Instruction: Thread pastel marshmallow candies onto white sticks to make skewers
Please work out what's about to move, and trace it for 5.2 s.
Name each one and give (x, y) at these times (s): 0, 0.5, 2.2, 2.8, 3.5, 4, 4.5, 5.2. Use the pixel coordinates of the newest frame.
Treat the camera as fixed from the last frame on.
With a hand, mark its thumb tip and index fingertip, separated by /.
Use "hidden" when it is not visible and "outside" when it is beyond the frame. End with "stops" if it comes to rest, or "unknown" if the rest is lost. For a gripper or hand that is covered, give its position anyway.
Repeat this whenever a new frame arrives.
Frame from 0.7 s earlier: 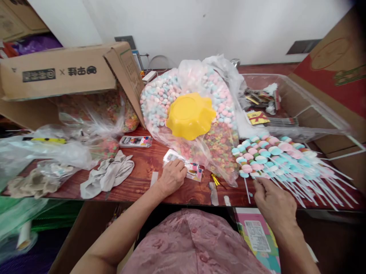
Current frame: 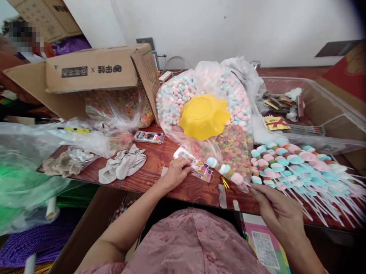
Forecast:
pastel marshmallow skewer: (228, 172) (225, 168) (209, 188) (205, 188) (205, 192) (203, 192) (201, 193) (200, 195)
clear printed candy wrapper: (194, 164) (194, 165) (198, 187) (198, 188) (198, 191) (198, 192) (196, 194) (199, 195)
left hand: (192, 168)/(191, 169) (191, 169)/(190, 173) (211, 199)/(209, 186) (209, 197)/(206, 185) (200, 194)/(200, 185) (207, 205)/(200, 192) (203, 209)/(204, 186) (206, 204)/(202, 195)
right hand: (254, 192)/(249, 187) (255, 184)/(249, 179) (245, 191)/(231, 194) (241, 193)/(232, 199) (237, 197)/(231, 205) (225, 194)/(223, 201) (216, 189)/(217, 199) (212, 193)/(211, 198)

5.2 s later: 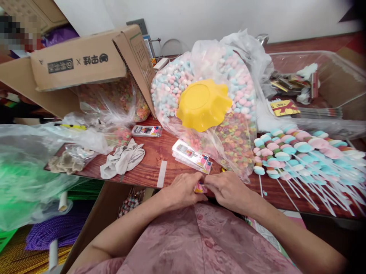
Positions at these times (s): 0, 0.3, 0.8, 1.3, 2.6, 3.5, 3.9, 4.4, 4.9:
pastel marshmallow skewer: (198, 188) (197, 185) (200, 187) (203, 195) (198, 197) (199, 190) (198, 183) (195, 174) (196, 181)
clear printed candy wrapper: (198, 188) (195, 185) (199, 187) (203, 195) (195, 199) (198, 191) (196, 184) (194, 175) (195, 182)
left hand: (205, 197)/(201, 188) (197, 194)/(193, 187) (213, 198)/(204, 187) (210, 185)/(207, 194) (214, 192)/(208, 198) (204, 183)/(198, 190) (204, 191)/(204, 191) (198, 171)/(196, 180) (202, 175)/(199, 183)
right hand: (210, 186)/(210, 191) (217, 183)/(216, 188) (210, 177)/(207, 181) (208, 177)/(203, 180) (222, 187)/(207, 182) (218, 185)/(205, 180) (208, 185)/(212, 196) (266, 195)/(267, 195) (227, 175)/(227, 178)

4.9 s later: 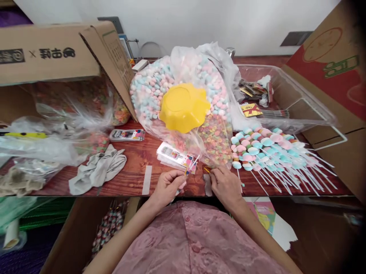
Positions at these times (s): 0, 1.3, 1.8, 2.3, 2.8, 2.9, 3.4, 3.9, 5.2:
pastel marshmallow skewer: (183, 182) (203, 184) (199, 185) (197, 184) (184, 188) (182, 188) (187, 185) (191, 179) (175, 225)
clear printed candy wrapper: (182, 183) (200, 187) (198, 186) (196, 186) (183, 191) (181, 191) (186, 187) (190, 180) (172, 223)
gold twist tie: (206, 170) (214, 176) (204, 177) (201, 179) (199, 178) (198, 178) (195, 177) (195, 176) (189, 232)
left hand: (188, 176)/(185, 183) (211, 180)/(208, 184) (204, 180)/(202, 189) (200, 181)/(195, 194) (194, 175)/(195, 177) (192, 173)/(193, 176) (195, 180)/(190, 187) (194, 182)/(196, 186) (170, 238)/(198, 208)
right hand: (211, 172)/(211, 176) (212, 177)/(205, 172) (206, 175)/(202, 177) (207, 181)/(208, 185) (195, 172)/(189, 170) (195, 173)/(188, 170) (192, 184)/(193, 184) (193, 183)/(194, 182) unknown

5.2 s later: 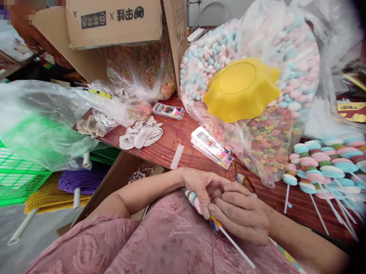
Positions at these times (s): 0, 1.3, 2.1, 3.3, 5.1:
pastel marshmallow skewer: (200, 208) (196, 198) (227, 143) (148, 179) hidden
clear printed candy wrapper: (198, 205) (193, 193) (227, 146) (145, 179) hidden
gold twist tie: (215, 221) (201, 208) hidden hidden hidden
left hand: (195, 217)/(230, 204) (201, 204)/(203, 196) (229, 156)/(228, 160) (157, 180)/(152, 179) (215, 149)/(212, 154)

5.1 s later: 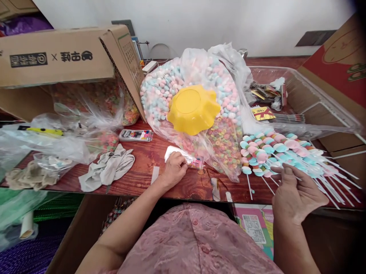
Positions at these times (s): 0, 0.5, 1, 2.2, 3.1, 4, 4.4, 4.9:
pastel marshmallow skewer: (277, 167) (243, 179) (202, 193) (208, 175) (207, 173) (201, 171) (201, 173) (195, 180)
clear printed candy wrapper: (186, 158) (186, 158) (185, 159) (187, 162) (193, 174) (195, 172) (197, 174) (195, 182)
left hand: (188, 162)/(187, 168) (185, 164)/(185, 167) (185, 165)/(186, 167) (185, 170)/(185, 171) (199, 187)/(200, 176) (209, 185)/(196, 175) (211, 188)/(198, 176) (210, 192)/(201, 177)

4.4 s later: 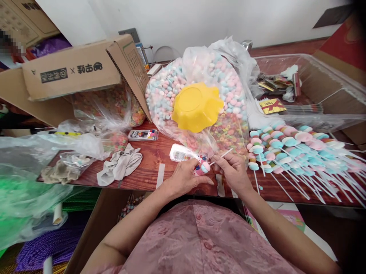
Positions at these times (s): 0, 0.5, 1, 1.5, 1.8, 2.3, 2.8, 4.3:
pastel marshmallow skewer: (202, 168) (197, 176) (198, 175) (197, 184) (195, 178) (197, 175) (202, 186) (190, 183)
clear printed candy wrapper: (198, 169) (196, 176) (196, 176) (195, 186) (195, 180) (196, 180) (203, 189) (188, 184)
left hand: (213, 182)/(201, 172) (212, 187)/(203, 173) (208, 190)/(202, 180) (208, 174)/(207, 174) (202, 164)/(199, 174) (198, 158)/(204, 161) (201, 169)/(201, 178) (202, 175)/(198, 181)
right hand: (214, 156)/(217, 167) (200, 165)/(203, 175) (204, 156)/(211, 167) (203, 157)/(205, 161) (198, 158)/(197, 167) (199, 166)/(198, 171) (204, 170)/(200, 173) (210, 177)/(202, 177)

